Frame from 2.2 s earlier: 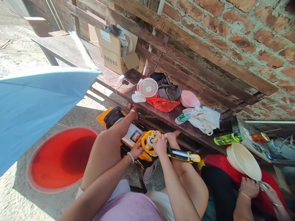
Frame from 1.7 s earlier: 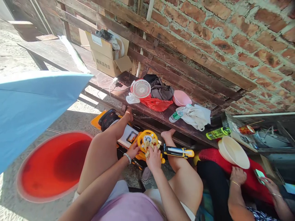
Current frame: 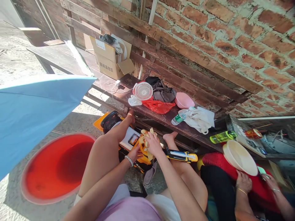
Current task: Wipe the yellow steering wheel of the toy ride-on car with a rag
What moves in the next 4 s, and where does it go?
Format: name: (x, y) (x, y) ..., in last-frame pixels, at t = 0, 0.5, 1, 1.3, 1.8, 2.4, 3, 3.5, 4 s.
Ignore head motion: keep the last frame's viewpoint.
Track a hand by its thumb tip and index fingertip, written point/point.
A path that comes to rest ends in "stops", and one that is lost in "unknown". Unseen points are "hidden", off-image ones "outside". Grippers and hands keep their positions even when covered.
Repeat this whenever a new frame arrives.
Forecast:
yellow patterned rag: (148, 141) (155, 144) (147, 153) (140, 153) (143, 143) (149, 167) (167, 150) (183, 151) (174, 154)
left hand: (142, 144)/(143, 148) (145, 147)/(143, 148) (144, 145)/(143, 146) (139, 143)/(145, 145) (139, 141)/(144, 143) (142, 147)/(140, 142) (148, 151)/(149, 142) (148, 151)/(149, 141) (151, 148)/(153, 139)
right hand: (149, 146)/(144, 138) (152, 150)/(156, 144) (145, 160)/(147, 152) (141, 156)/(138, 150) (144, 143)/(142, 136) (154, 168)/(148, 160) (170, 151)/(169, 148) (183, 150)/(182, 149) (177, 149)/(176, 150)

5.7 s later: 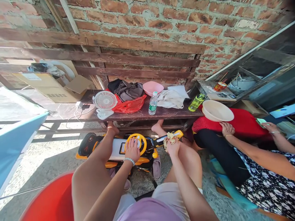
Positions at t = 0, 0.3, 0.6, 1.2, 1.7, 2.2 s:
yellow patterned rag: hidden (164, 145) (157, 140) (154, 140) (154, 146) (152, 139)

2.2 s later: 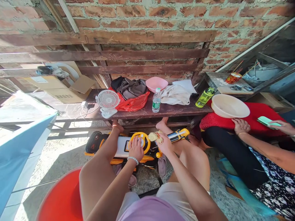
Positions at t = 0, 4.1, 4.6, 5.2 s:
yellow patterned rag: (156, 138) (163, 134) (160, 135) (175, 135)
right hand: (159, 139)/(157, 134) (157, 131)/(158, 128) (163, 135)/(162, 134) (176, 138)/(176, 134)

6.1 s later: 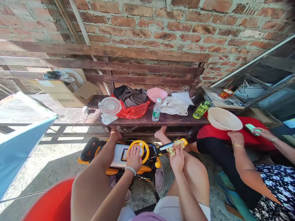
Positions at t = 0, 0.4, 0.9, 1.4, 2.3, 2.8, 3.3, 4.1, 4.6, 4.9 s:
yellow patterned rag: (174, 149) (163, 157) (163, 158) (170, 158) (160, 158) (160, 158) (163, 159) (162, 160) (163, 161) (161, 162)
right hand: (172, 154)/(173, 148) (166, 161)/(164, 154) (161, 159)/(163, 154) (170, 154)/(170, 153) (157, 159)/(157, 159) (157, 158)/(157, 158) (162, 161)/(161, 159) (160, 161)/(161, 160) (159, 161)/(159, 161) (156, 158)/(156, 158)

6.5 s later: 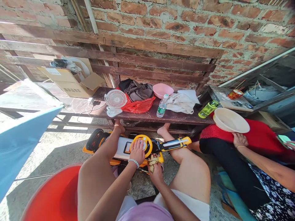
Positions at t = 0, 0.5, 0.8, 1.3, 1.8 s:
yellow patterned rag: (153, 161) (155, 154) (153, 155) stops
right hand: (149, 164)/(148, 159) (150, 160)/(152, 153) (150, 160)/(152, 152) (149, 162)/(154, 153) (150, 163)/(153, 150)

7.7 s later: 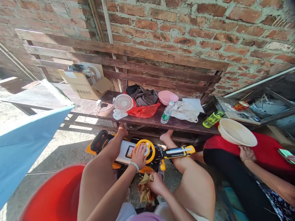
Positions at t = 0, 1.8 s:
yellow patterned rag: (146, 188) (147, 143)
left hand: (144, 157)/(146, 146) (142, 155)/(142, 155)
right hand: (149, 183)/(145, 179) (147, 144)/(148, 140)

